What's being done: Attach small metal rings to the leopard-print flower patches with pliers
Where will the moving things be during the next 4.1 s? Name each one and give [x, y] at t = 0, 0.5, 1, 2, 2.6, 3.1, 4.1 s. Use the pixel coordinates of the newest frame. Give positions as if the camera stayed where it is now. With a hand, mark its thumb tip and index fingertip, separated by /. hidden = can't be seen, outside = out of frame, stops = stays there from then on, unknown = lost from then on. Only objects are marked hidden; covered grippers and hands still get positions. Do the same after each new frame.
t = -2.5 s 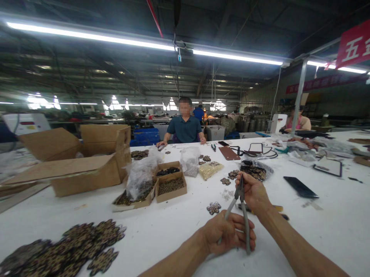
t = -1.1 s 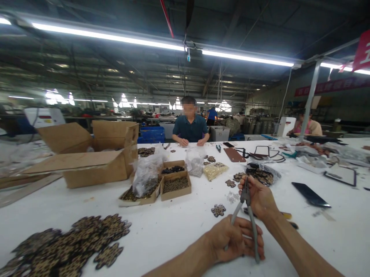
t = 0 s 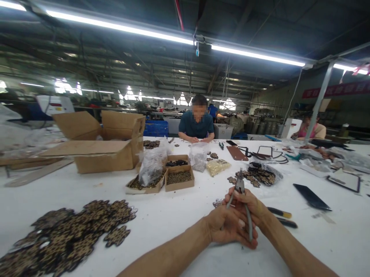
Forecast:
grey-handled round-nose pliers: [239, 192] [240, 194] [239, 195] [239, 195] [239, 185] [201, 196] [196, 205]
left hand: [241, 225]/[255, 229] [241, 229]/[256, 230] [240, 228]/[254, 231] [238, 232]/[254, 231] [236, 221]/[251, 218] [187, 247]/[212, 219] [184, 247]/[208, 228]
right hand: [236, 192]/[232, 192] [235, 193]/[236, 198] [231, 198]/[235, 201] [231, 198]/[235, 201] [247, 182]/[234, 190] [232, 202]/[232, 202] [238, 201]/[240, 202]

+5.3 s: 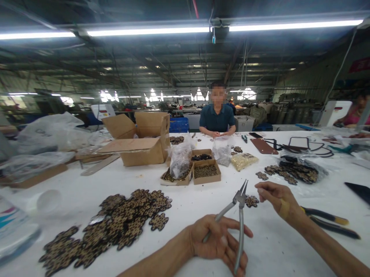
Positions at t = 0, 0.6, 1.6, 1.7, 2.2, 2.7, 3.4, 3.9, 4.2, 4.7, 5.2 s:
grey-handled round-nose pliers: [238, 204] [239, 202] [247, 207] [248, 207] [250, 208] [257, 218] [256, 217] [258, 217] [258, 222] [254, 222] [251, 230]
small metal ring: hidden hidden [261, 184] [261, 184] [263, 187] [274, 196] [274, 196] [274, 197] [274, 202] [272, 204] [269, 197]
left hand: [222, 242]/[253, 238] [224, 242]/[254, 238] [228, 242]/[259, 244] [228, 241]/[259, 245] [229, 243]/[260, 248] [230, 244]/[266, 259] [229, 245]/[263, 261] [231, 245]/[264, 257] [228, 251]/[266, 254] [224, 247]/[253, 253] [216, 251]/[236, 258]
right hand: [259, 189]/[256, 187] [261, 188]/[260, 190] [265, 186]/[264, 186] [266, 186]/[264, 187] [266, 187]/[265, 189] [278, 194]/[273, 193] [280, 191]/[273, 190] [280, 200]/[273, 193] [280, 204]/[274, 198] [278, 207]/[271, 200] [276, 200]/[268, 193]

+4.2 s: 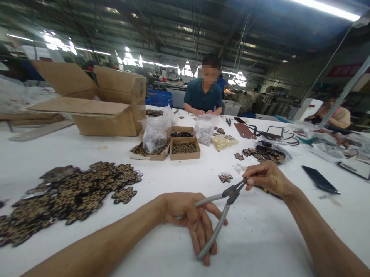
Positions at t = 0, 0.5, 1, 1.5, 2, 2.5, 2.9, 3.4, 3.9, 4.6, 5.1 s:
grey-handled round-nose pliers: [227, 199] [223, 199] [219, 206] [203, 210] [206, 209] stops
small metal ring: [245, 181] [242, 182] [240, 176] [240, 171] [240, 169] [245, 174] [240, 173] [239, 175] [242, 173] [240, 170] [240, 175]
left hand: [192, 226]/[230, 227] [189, 223]/[217, 227] [179, 228]/[200, 233] [183, 228]/[180, 228] [235, 174]/[233, 174] [246, 180]/[247, 180] [238, 181]/[239, 182] [237, 178]/[238, 178] [244, 177]/[240, 174] [243, 175]/[239, 173] [239, 177]/[239, 178]
right hand: [250, 182]/[245, 177] [248, 185]/[242, 179] [247, 179]/[240, 173] [248, 176]/[240, 171] [249, 178]/[239, 168] [251, 182]/[242, 174] [244, 183]/[237, 175] [244, 178]/[240, 177] [244, 176]/[242, 177] [242, 171]/[241, 174] [242, 175]/[243, 178]

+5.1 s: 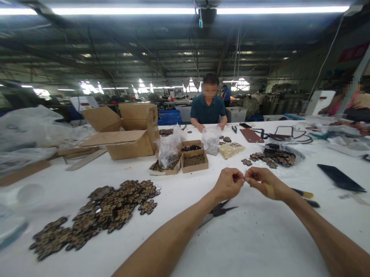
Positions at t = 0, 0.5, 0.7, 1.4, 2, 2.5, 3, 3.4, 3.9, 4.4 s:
left hand: [243, 181]/[244, 182] [247, 179]/[245, 179] [247, 178]/[246, 178] [244, 181]/[244, 181] [244, 179]/[243, 179] [240, 191]/[233, 182] [238, 191]/[233, 180] [239, 180]/[237, 177] [240, 181]/[238, 177] [241, 183]/[240, 179]

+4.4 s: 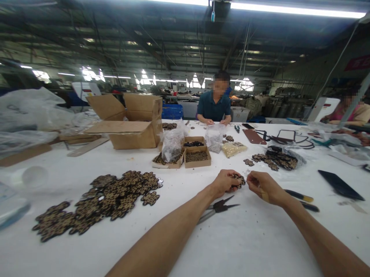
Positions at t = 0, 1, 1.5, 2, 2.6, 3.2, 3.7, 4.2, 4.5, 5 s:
left hand: [245, 182]/[243, 178] [244, 186]/[245, 182] [245, 187]/[244, 183] [244, 188]/[243, 187] [242, 185]/[242, 185] [242, 184]/[243, 184] [242, 183]/[243, 184] [241, 180]/[241, 180] [241, 181]/[241, 180] [242, 182]/[244, 183]
right hand: [250, 184]/[251, 186] [252, 186]/[252, 188] [251, 187]/[250, 189] [252, 190]/[251, 192] [245, 185]/[248, 189] [247, 184]/[250, 185] [249, 183]/[251, 186] [251, 177]/[252, 177] [250, 178]/[249, 177] [248, 182]/[248, 184]

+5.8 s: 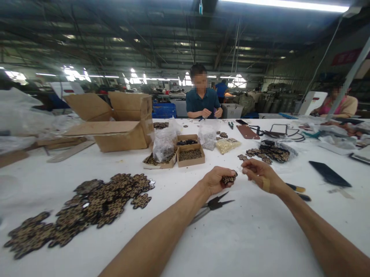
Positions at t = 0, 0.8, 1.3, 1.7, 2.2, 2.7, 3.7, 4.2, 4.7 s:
black and yellow pliers: [296, 191] [272, 186] [247, 158] [251, 162] [243, 164] [253, 158] [245, 166] [243, 165] [247, 168]
leopard-print flower patch: [228, 179] [212, 170] [209, 167] [216, 168] [217, 162] [227, 174] [225, 180] stops
left hand: [234, 173]/[232, 174] [217, 160]/[215, 162] [216, 160]/[214, 161] [221, 161]/[219, 163] [222, 156]/[220, 158] [233, 169]/[232, 170] [229, 175]/[229, 175] [228, 176]/[229, 176] [227, 172]/[228, 172]
right hand: [245, 169]/[244, 168] [267, 183]/[271, 183] [245, 151]/[243, 154] [242, 166]/[241, 162] [240, 170]/[236, 157] [241, 164]/[240, 158] [235, 170]/[235, 168] [234, 172]/[233, 169] [237, 170]/[236, 167]

